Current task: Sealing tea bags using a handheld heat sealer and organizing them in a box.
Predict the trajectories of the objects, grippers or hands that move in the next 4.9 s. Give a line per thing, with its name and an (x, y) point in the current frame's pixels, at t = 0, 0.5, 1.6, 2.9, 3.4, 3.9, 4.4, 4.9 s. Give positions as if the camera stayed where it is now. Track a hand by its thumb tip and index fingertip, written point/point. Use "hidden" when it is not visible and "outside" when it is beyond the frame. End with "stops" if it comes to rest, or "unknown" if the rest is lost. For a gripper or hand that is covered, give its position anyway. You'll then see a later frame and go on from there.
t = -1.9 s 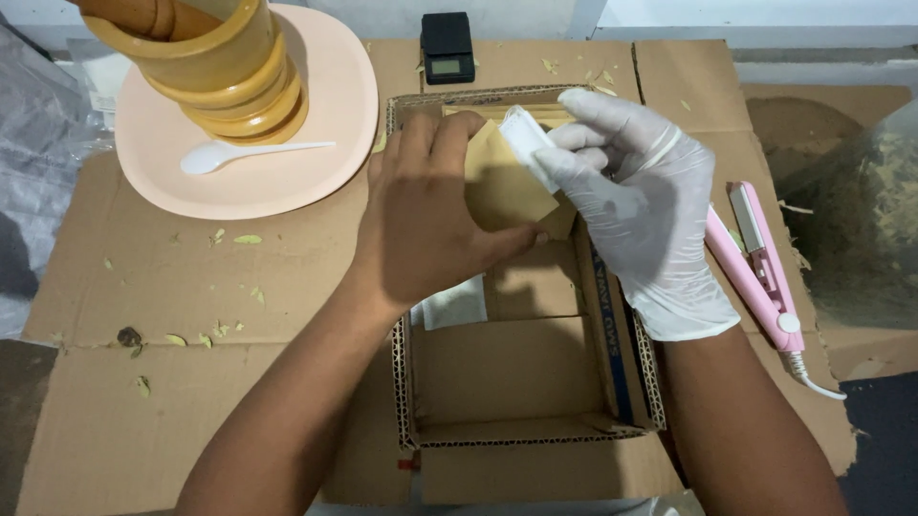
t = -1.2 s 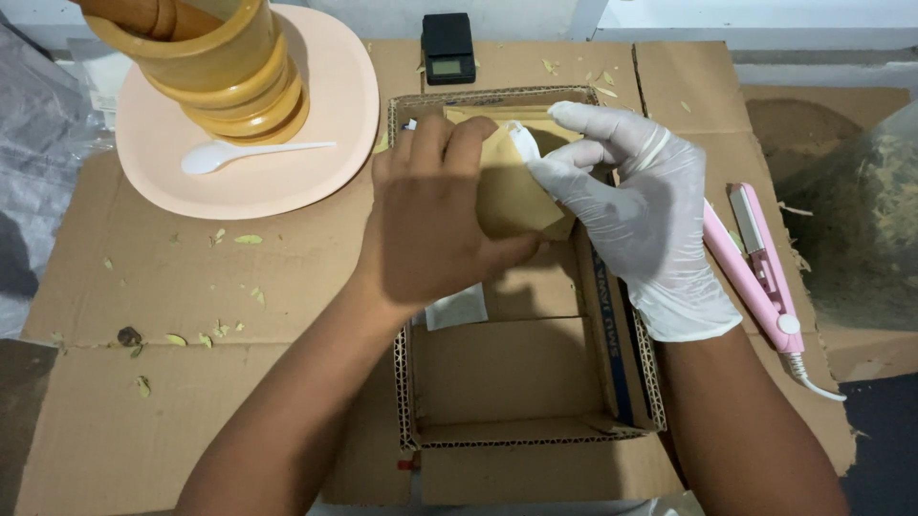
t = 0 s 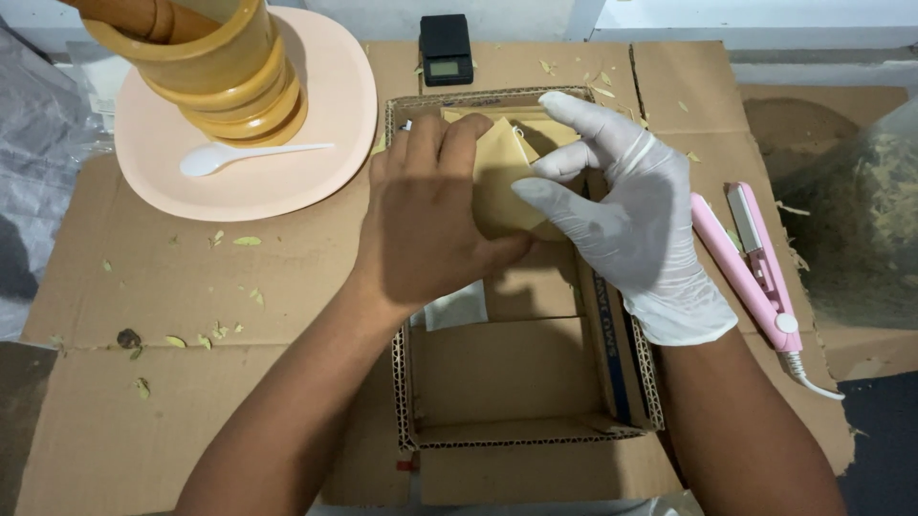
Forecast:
left hand: (529, 244)/(483, 126) (527, 242)/(483, 128) (535, 236)/(481, 125) (530, 240)/(482, 124) (525, 241)/(482, 125) (529, 229)/(473, 119) (525, 235)/(476, 119) (532, 225)/(471, 115)
right hand: (524, 182)/(554, 101) (523, 181)/(560, 88) (515, 191)/(556, 77) (523, 188)/(558, 88) (514, 206)/(539, 88) (516, 189)/(547, 80) (511, 196)/(524, 83) (519, 180)/(566, 71)

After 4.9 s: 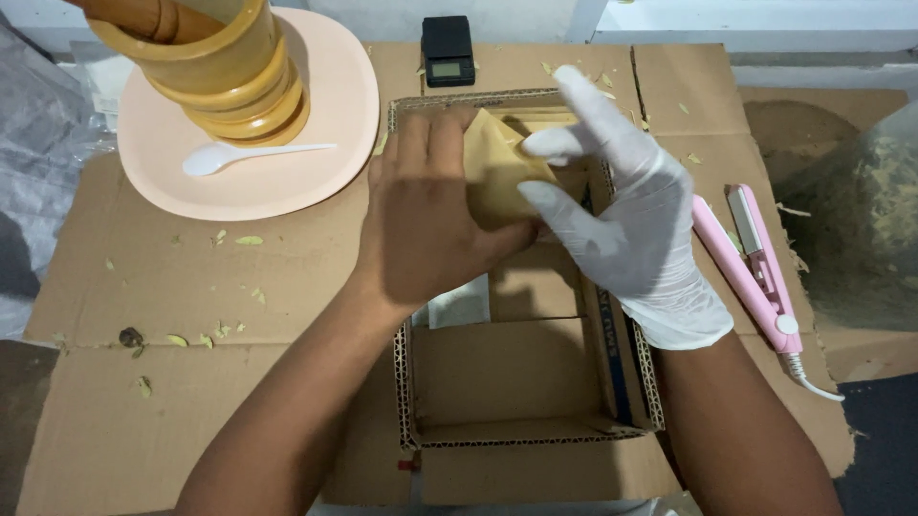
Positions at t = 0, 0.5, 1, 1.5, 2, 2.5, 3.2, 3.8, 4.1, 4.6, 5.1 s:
kraft paper pouch: (502, 172) (524, 178) (547, 187) (551, 193) (545, 208) (545, 201) (535, 188) (554, 193) stops
pink handheld heat sealer: (749, 271) (749, 271) (749, 271) (749, 271) (749, 271) (749, 271) (749, 271) (749, 271) (749, 271) (749, 271) (765, 248)
left hand: (535, 226)/(474, 116) (530, 216)/(494, 107) (523, 199)/(526, 148) (529, 191)/(530, 173) (525, 181)/(495, 190) (525, 184)/(507, 184) (496, 172)/(501, 134) (529, 182)/(527, 93) (619, 189)/(597, 51) (738, 297)/(755, 126) (784, 343)/(765, 259)
right hand: (523, 181)/(569, 74) (576, 149)/(620, 61) (575, 158)/(596, 82) (581, 157)/(598, 82) (569, 170)/(573, 111) (575, 165)/(573, 109) (574, 166)/(572, 121) (566, 166)/(568, 128) (579, 167)/(600, 99) (680, 227)/(722, 133) (725, 287)/(755, 240)

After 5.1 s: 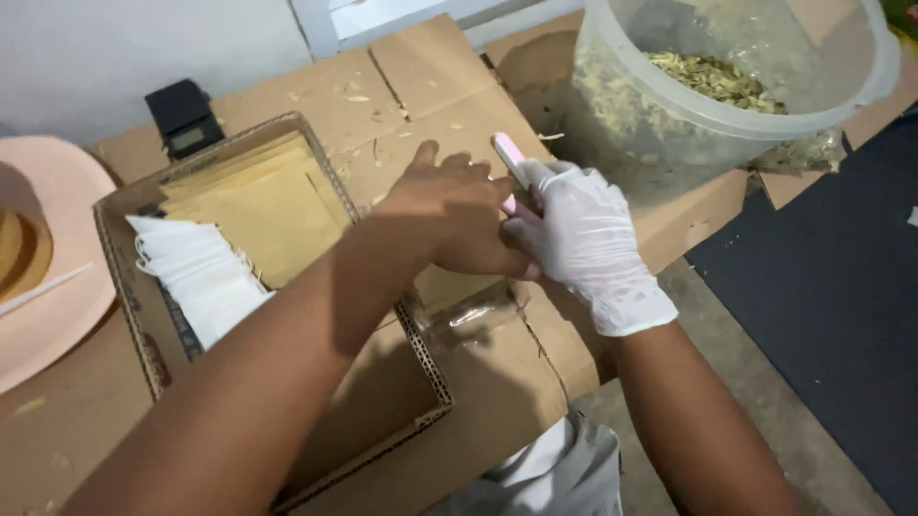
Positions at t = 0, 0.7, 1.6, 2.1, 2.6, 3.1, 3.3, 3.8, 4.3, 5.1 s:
pink handheld heat sealer: (515, 183) (282, 142) (154, 195) (174, 209) (152, 216) (141, 223) (151, 220) (151, 214) (184, 205) (171, 218)
left hand: (536, 265)/(515, 194) (302, 152)/(305, 127) (214, 224)/(211, 235) (225, 226)/(220, 228) (234, 233)/(230, 241) (235, 232)/(231, 226) (236, 234)/(233, 229) (238, 258)/(205, 194) (262, 234)/(228, 181) (270, 250)/(225, 181)
right hand: (510, 228)/(519, 177) (331, 169)/(332, 62) (273, 194)/(241, 133) (276, 202)/(267, 159) (267, 201)/(255, 167) (260, 207)/(245, 169) (264, 207)/(252, 169) (260, 196)/(262, 172) (272, 206)/(268, 165) (264, 214)/(255, 172)

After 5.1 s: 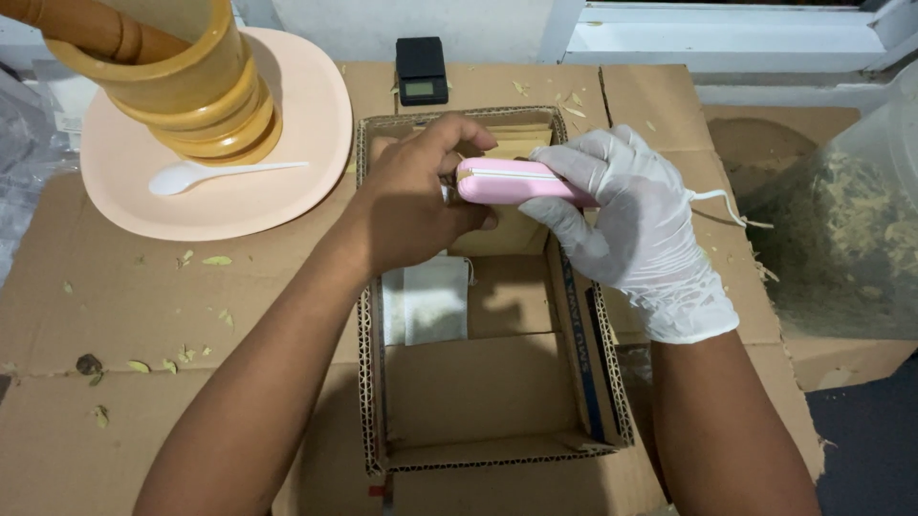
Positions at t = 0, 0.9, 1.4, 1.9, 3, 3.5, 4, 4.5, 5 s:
left hand: (501, 229)/(491, 151) (504, 222)/(499, 162) (500, 219)/(496, 166) (502, 219)/(493, 161) (507, 223)/(491, 176) (504, 222)/(489, 174) (504, 222)/(491, 177) (507, 220)/(491, 173) (495, 223)/(493, 164)
right hand: (525, 197)/(535, 157) (543, 174)/(551, 180) (535, 173)/(550, 193) (533, 171)/(559, 196) (533, 173)/(562, 208) (531, 176)/(567, 212) (532, 178)/(572, 210) (530, 177)/(571, 211) (527, 174)/(536, 198)

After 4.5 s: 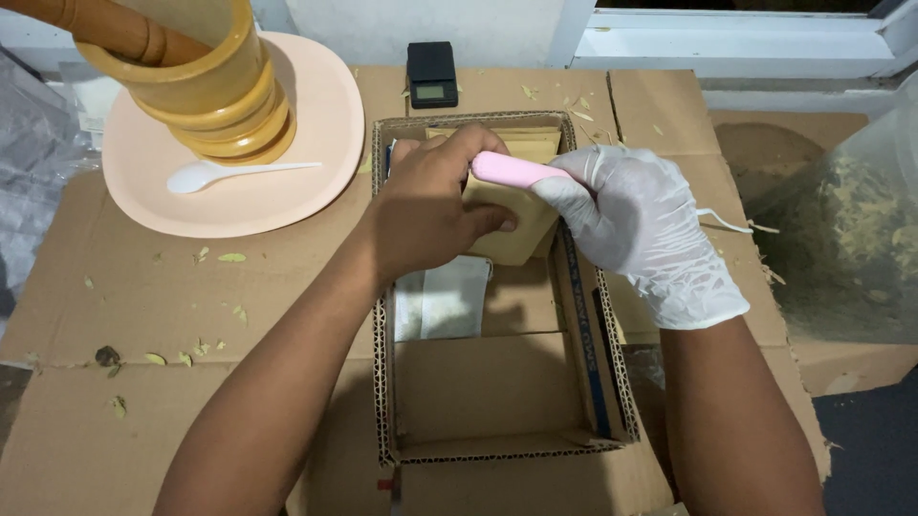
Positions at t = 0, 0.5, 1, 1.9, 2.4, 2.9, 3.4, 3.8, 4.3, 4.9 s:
right hand: (539, 177)/(578, 212) (536, 175)/(544, 199) stops

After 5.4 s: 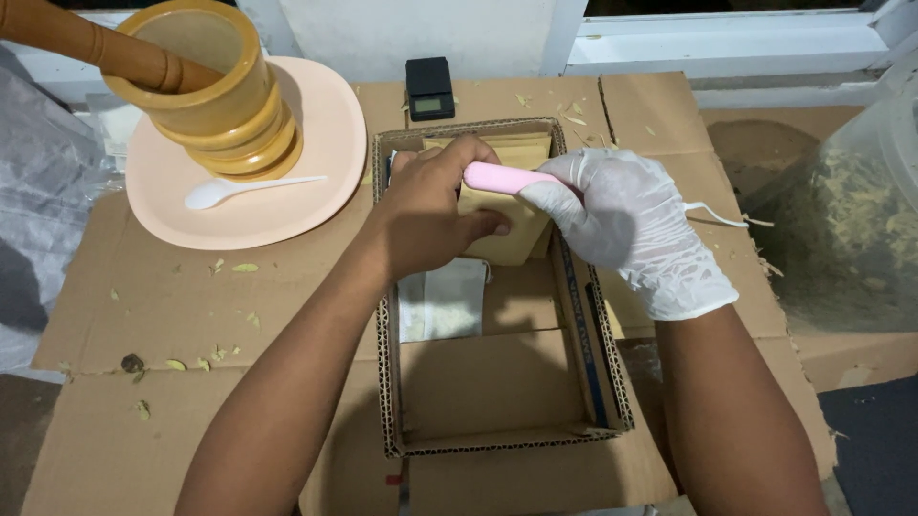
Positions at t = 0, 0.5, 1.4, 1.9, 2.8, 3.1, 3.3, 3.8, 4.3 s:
right hand: (524, 185)/(529, 205) (525, 186)/(529, 204) (524, 185)/(528, 205) (526, 184)/(530, 199) (526, 186)/(527, 205) (525, 187)/(527, 206) (528, 188)/(529, 204) (521, 182)/(537, 208) (520, 193)/(550, 209)

